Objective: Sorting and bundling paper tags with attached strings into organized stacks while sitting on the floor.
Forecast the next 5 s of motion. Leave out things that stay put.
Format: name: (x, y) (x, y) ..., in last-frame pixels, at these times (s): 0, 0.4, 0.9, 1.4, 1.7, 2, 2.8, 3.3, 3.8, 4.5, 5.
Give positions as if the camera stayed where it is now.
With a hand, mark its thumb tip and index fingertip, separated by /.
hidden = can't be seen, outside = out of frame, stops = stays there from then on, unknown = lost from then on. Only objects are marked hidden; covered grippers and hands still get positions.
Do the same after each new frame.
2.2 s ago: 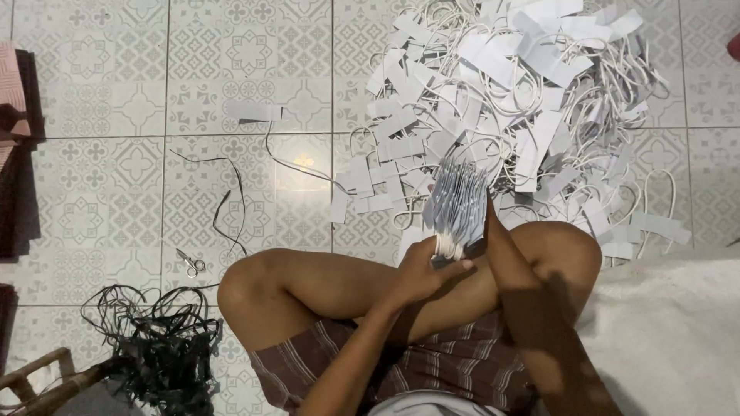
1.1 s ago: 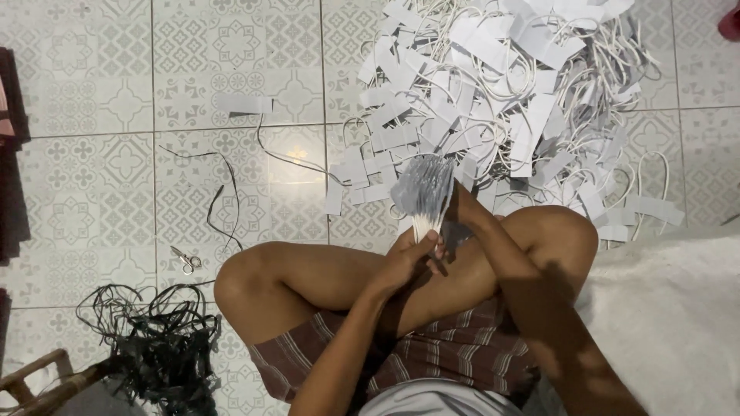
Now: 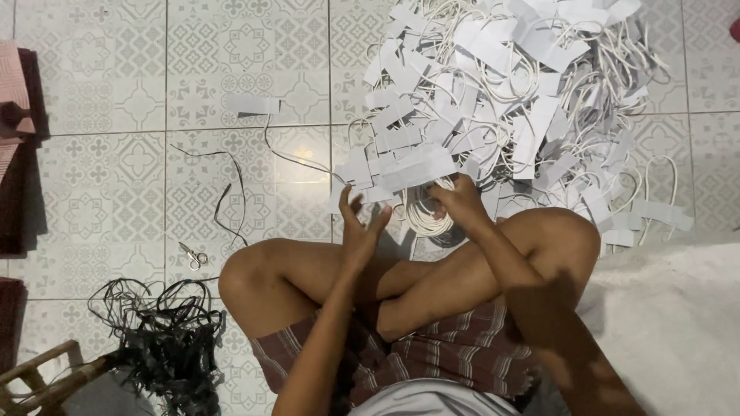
stacked bundle of white tags with string loops: (421, 185) (409, 214) (421, 250) (400, 222) (385, 198) (383, 206) (316, 186) (320, 195) (339, 190) (366, 195) (369, 194)
white paper tag with string loop: hidden hidden hidden hidden hidden hidden hidden (427, 178) (415, 176) (388, 193) hidden
left hand: (391, 208)/(347, 187) (410, 231)/(398, 173) (407, 281)/(429, 249) (411, 256)/(418, 221) (403, 233)/(394, 212) (399, 237)/(401, 206) (322, 201)/(316, 184) (310, 223)/(317, 192) (348, 211)/(343, 190) (384, 231)/(375, 198) (395, 231)/(381, 202)
right hand: (432, 191)/(434, 195) (420, 225)/(423, 215) (435, 239)/(425, 232) (427, 208)/(403, 174) (403, 217)/(403, 163) (380, 236)/(372, 187) (446, 187)/(444, 184) (442, 181)/(443, 180) (450, 158)/(451, 150) (410, 188)/(406, 172) (384, 218)/(383, 182)

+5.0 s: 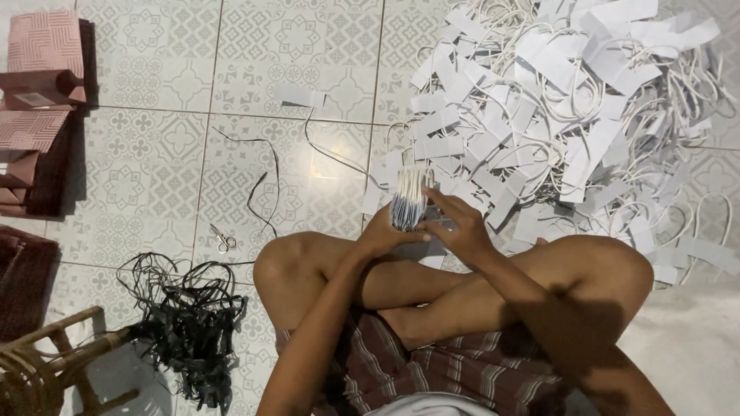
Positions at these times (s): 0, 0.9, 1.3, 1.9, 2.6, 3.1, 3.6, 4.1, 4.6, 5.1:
stacked bundle of white tags with string loops: (409, 200) (350, 182) (352, 181) (379, 186) (381, 189) (381, 190) (372, 188) (384, 204) (389, 208) (389, 207)
white paper tag with string loop: hidden hidden (452, 207) (457, 217) (423, 208) (417, 207) (407, 206) (408, 211) (412, 217) (414, 216)
left hand: (432, 240)/(419, 209) (352, 184)/(349, 173) (357, 189)/(352, 177) (405, 206)/(394, 195) (410, 206)/(396, 197) (417, 209)/(399, 198) (398, 208)/(387, 194) (404, 212)/(390, 200) stops
right hand: (423, 226)/(427, 190) (464, 200)/(462, 193) (452, 218)/(438, 215) (468, 188)/(477, 188) (453, 199)/(446, 205) (447, 199)/(435, 207) (453, 207)/(457, 178) (465, 221)/(462, 238) (456, 226)/(466, 242) (459, 217)/(448, 218)

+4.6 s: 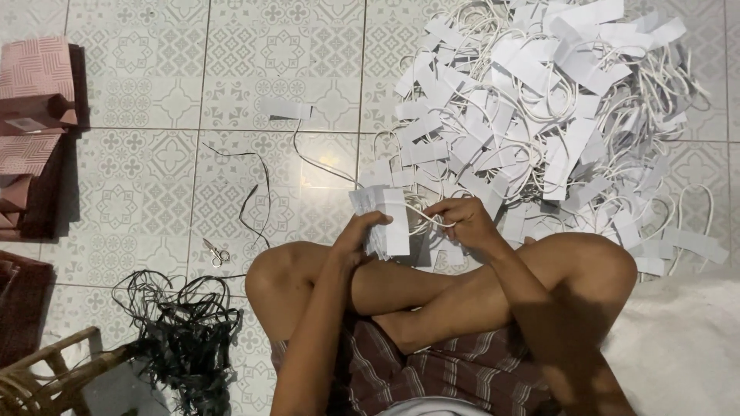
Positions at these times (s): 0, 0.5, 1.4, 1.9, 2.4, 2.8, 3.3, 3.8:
stacked bundle of white tags with string loops: (375, 214) (375, 213) (395, 221) (403, 243) (397, 234) (408, 223) (389, 223) (393, 237)
left hand: (390, 220)/(381, 210) (390, 220)/(379, 207) (389, 231)/(395, 219) (398, 254)/(411, 228) (380, 241)/(397, 217) (397, 218)/(405, 206) (389, 204)/(381, 177) (400, 230)/(375, 186)
right hand: (441, 227)/(451, 243) (443, 218)/(430, 220) (439, 193)/(431, 185) (427, 234)/(416, 220) (442, 230)/(418, 191) (454, 212)/(438, 182) (378, 268)/(380, 251) (371, 306)/(368, 288)

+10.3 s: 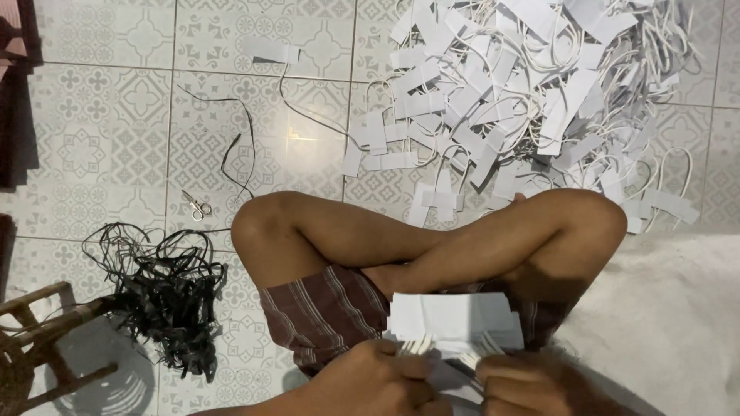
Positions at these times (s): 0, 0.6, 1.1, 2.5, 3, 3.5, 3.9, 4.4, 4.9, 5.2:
stacked bundle of white tags with string loops: (452, 327) (442, 327) (429, 335) (426, 272) (430, 281) (423, 260) (455, 279) (449, 282) (434, 269) (423, 293)
left hand: (429, 407)/(425, 398) (432, 408)/(407, 387) (426, 380)/(407, 364) (407, 306)/(410, 292) (424, 308)/(426, 279) (432, 299)/(394, 240) (443, 339)/(445, 271) (455, 334)/(449, 274) (440, 320)/(413, 248) (414, 325)/(411, 224)
right hand: (481, 405)/outside (470, 410)/(491, 401) (461, 375)/(466, 380) (491, 249)/(489, 279) (496, 267)/(487, 283) (405, 340)/(452, 250) (452, 314)/(475, 264) (453, 325)/(465, 275) (431, 312)/(452, 234) (433, 320)/(457, 243)

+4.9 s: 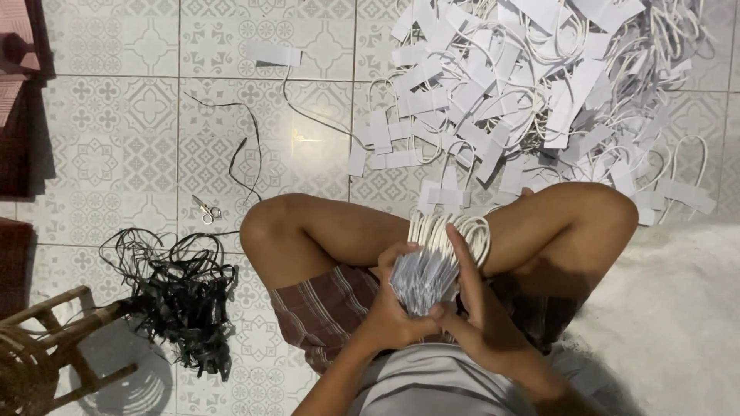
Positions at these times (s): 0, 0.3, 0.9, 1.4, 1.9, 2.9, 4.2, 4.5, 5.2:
stacked bundle of white tags with string loops: (432, 266) (423, 290) (431, 317) (436, 329) (388, 277) (374, 191) (395, 202) (394, 200) (385, 185)
white paper tag with string loop: (445, 195) (445, 195) (445, 195) (445, 195) (445, 195) (446, 194) (415, 194) (411, 190) (398, 189)
left hand: (441, 317)/(412, 246) (414, 323)/(409, 222) (435, 365)/(431, 248) (435, 407)/(433, 276) (393, 305)/(389, 224) (357, 202)/(350, 148) (415, 206)/(388, 153) (413, 204)/(389, 156) (405, 180)/(367, 149)
right hand: (430, 309)/(450, 229) (434, 316)/(455, 239) (431, 379)/(408, 332) (405, 379)/(392, 382) (412, 366)/(385, 285) (466, 180)/(449, 178) (440, 187)/(436, 185) (433, 188)/(428, 185) (411, 210)/(417, 204)

